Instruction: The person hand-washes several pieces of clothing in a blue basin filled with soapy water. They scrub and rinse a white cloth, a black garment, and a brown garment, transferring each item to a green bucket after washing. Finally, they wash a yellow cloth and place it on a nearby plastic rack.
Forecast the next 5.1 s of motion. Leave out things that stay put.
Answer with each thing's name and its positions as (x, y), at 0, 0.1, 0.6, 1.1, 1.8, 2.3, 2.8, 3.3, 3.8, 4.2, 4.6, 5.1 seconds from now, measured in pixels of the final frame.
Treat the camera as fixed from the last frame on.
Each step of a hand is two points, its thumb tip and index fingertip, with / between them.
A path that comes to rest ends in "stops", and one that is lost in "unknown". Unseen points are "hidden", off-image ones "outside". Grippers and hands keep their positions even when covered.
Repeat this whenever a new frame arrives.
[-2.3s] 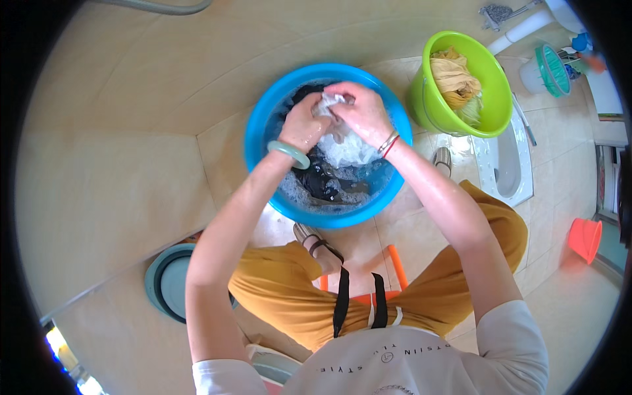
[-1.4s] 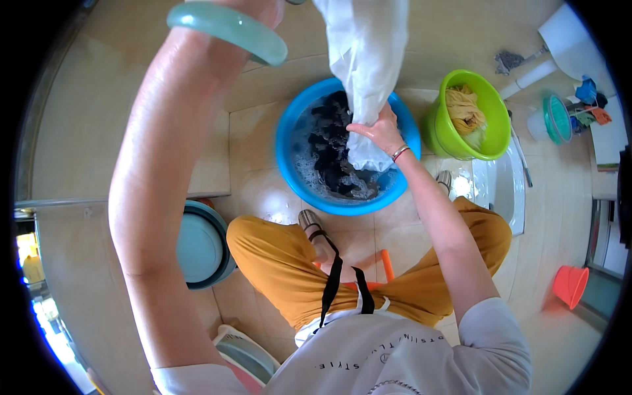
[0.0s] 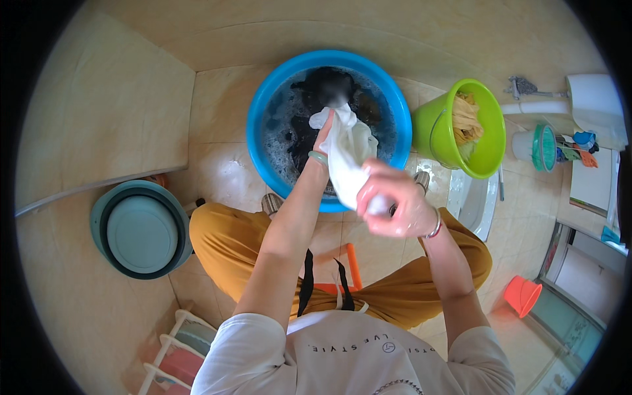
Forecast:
white cloth: (349, 156) (348, 163) (367, 140) (366, 145) (365, 132) (365, 136) (371, 145) (384, 151) (376, 137) (370, 129) (364, 127) (360, 141)
left hand: (328, 111)/(351, 112) (335, 123)/(351, 124) (348, 139)/(363, 130) (357, 146)/(353, 134) (377, 165)/(349, 119) (379, 151)/(355, 127) (353, 128)/(381, 122) (367, 141)/(383, 134) (393, 171)/(373, 130) (389, 160)/(358, 125) (382, 156)/(352, 127) (377, 158)/(350, 128)
right hand: (372, 212)/(371, 209) (371, 228)/(373, 228) (400, 114)/(388, 108) (389, 110)/(372, 105) (364, 109)/(365, 99) (365, 116)/(378, 101) (422, 115)/(381, 89) (402, 91)/(381, 85) (372, 93)/(363, 95) (361, 86)/(357, 93) (361, 86)/(359, 96) (382, 105)/(374, 107)

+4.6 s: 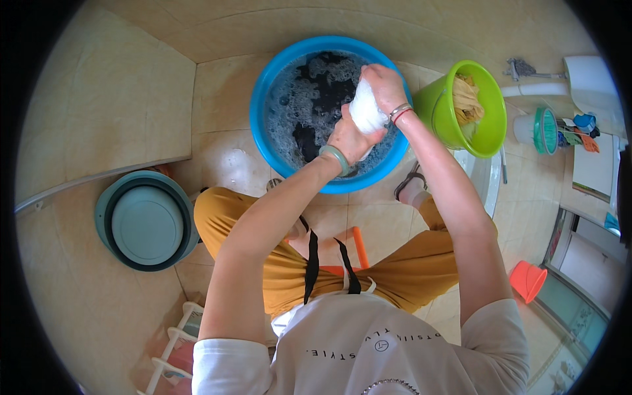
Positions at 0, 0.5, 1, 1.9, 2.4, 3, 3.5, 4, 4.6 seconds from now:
white cloth: (366, 109) (363, 122) (367, 108) (391, 107) (464, 113) (471, 112) stops
brown garment: (370, 85) (370, 85) (370, 85) (370, 85) (370, 85) (370, 85) (370, 85) (368, 99) (373, 101)
left hand: (385, 134)/(354, 107) (381, 135)/(352, 109) (357, 125)/(345, 100) (374, 97)/(363, 87) (470, 111)/(464, 90) (476, 89)/(469, 94) (348, 121)/(343, 106) (338, 138)/(340, 122) (334, 101)/(320, 101)
right hand: (362, 67)/(361, 77) (383, 85)/(375, 89) (394, 95)/(381, 85) (427, 143)/(438, 112) (471, 132)/(486, 111) (487, 111)/(481, 107) (365, 122)/(377, 97) (354, 120)/(361, 100) (364, 103)/(368, 98)

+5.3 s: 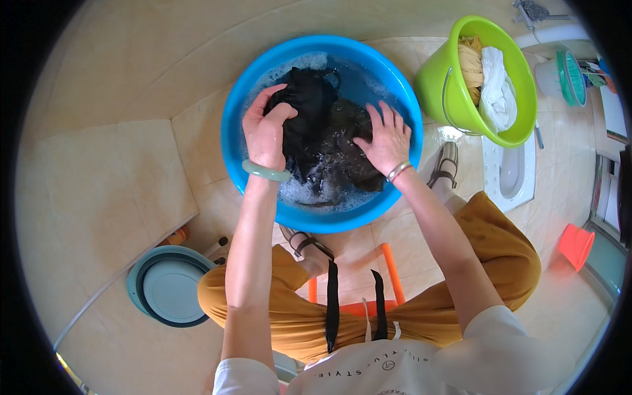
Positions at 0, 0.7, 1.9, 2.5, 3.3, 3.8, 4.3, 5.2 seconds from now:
black garment: (301, 114) (317, 120) (308, 101) (307, 112) (327, 112) (314, 113) (305, 112) (323, 110)
brown garment: (355, 146) (363, 177) stops
left hand: (291, 109)/(289, 88) (262, 136)/(261, 127) (277, 85)/(306, 75) (300, 106)/(316, 98) (318, 100)/(310, 90) (309, 93)/(310, 75) (293, 101)/(310, 103) (308, 91)/(318, 91)
right hand: (355, 140)/(369, 106) (360, 104)/(365, 90) (301, 136)/(309, 122) (294, 117)/(305, 121) (339, 111)/(345, 95) (300, 157)/(296, 147) (294, 111)/(305, 118) (328, 106)/(332, 97)

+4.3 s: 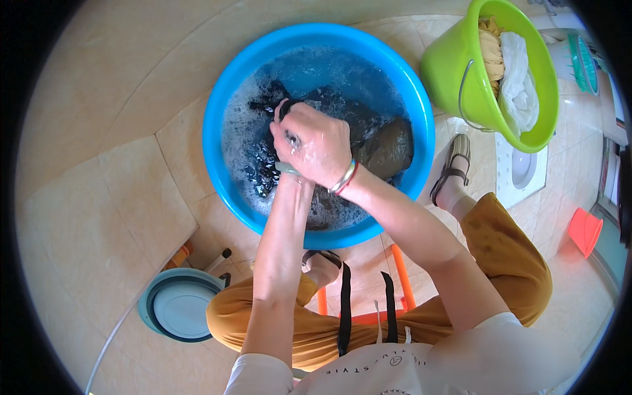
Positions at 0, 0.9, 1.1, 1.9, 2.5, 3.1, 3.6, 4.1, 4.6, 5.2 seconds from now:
black garment: (293, 123) (317, 113) (305, 117) (320, 135) (316, 110) (338, 124) (323, 146) (336, 149) (338, 160) (340, 160)
left hand: (277, 110)/(298, 110) (296, 91)/(308, 88) (282, 91)/(306, 86) (281, 115)/(301, 103) (338, 145)/(332, 112) (308, 119)/(312, 110) (284, 145)/(305, 131) (296, 159)/(308, 137) (309, 164)/(299, 153) (367, 218)/(359, 220)
right hand: (278, 128)/(292, 134) (321, 107)/(325, 96) (301, 160)/(298, 150) (308, 100)/(317, 104) (343, 125)/(356, 96) (341, 115)/(354, 101) (335, 161)/(342, 132) (345, 136)/(346, 116) (377, 153)/(364, 141) (339, 143)/(308, 149)

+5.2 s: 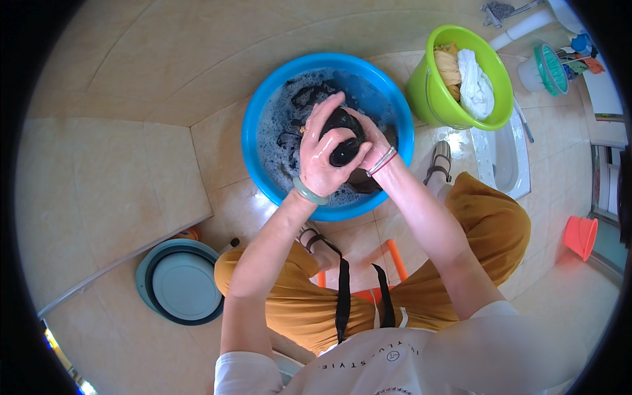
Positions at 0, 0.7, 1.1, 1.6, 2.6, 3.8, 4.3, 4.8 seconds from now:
black garment: (343, 136) (335, 138) (336, 149) (333, 151) (454, 63) (457, 81) stops
black garment: (308, 100) (308, 100) (308, 100) (308, 100) (308, 100) (328, 133) (311, 124) (292, 82)
left hand: (360, 142)/(354, 132) (364, 179)/(366, 177) (359, 188)/(361, 182) (350, 171)/(356, 166) (419, 46)/(416, 42) (315, 155)/(303, 135) (308, 114)/(302, 110) (253, 62)/(279, 50)
right hand: (343, 108)/(325, 111) (311, 117)/(316, 137) (301, 136)/(312, 149) (305, 137)/(312, 145) (484, 78)/(471, 71) (339, 141)/(345, 138) (355, 150)/(353, 131) (343, 104)/(348, 90)

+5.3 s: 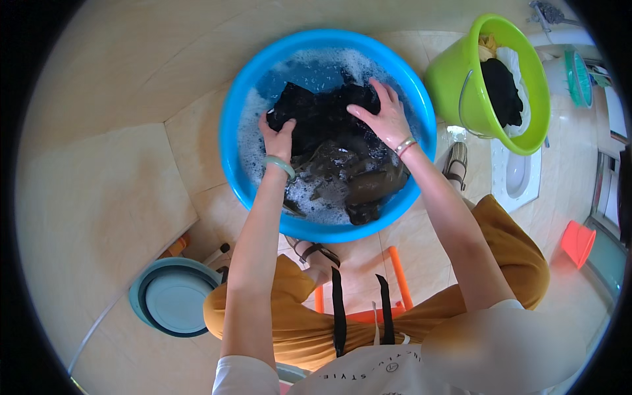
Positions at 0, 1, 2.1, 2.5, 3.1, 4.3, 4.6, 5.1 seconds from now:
left hand: (297, 116)/(268, 106) (296, 85)/(340, 77) (297, 106)/(308, 103) (308, 119)/(297, 112) (306, 96)/(335, 89) (305, 112)/(291, 98) (310, 100)/(321, 100) (293, 89)/(320, 82)
right hand: (353, 112)/(373, 80) (305, 204)/(312, 187) (349, 90)/(360, 81) (344, 106)/(354, 86) (292, 188)/(282, 160) (343, 111)/(347, 91) (333, 101)/(341, 89) (288, 192)/(293, 175)

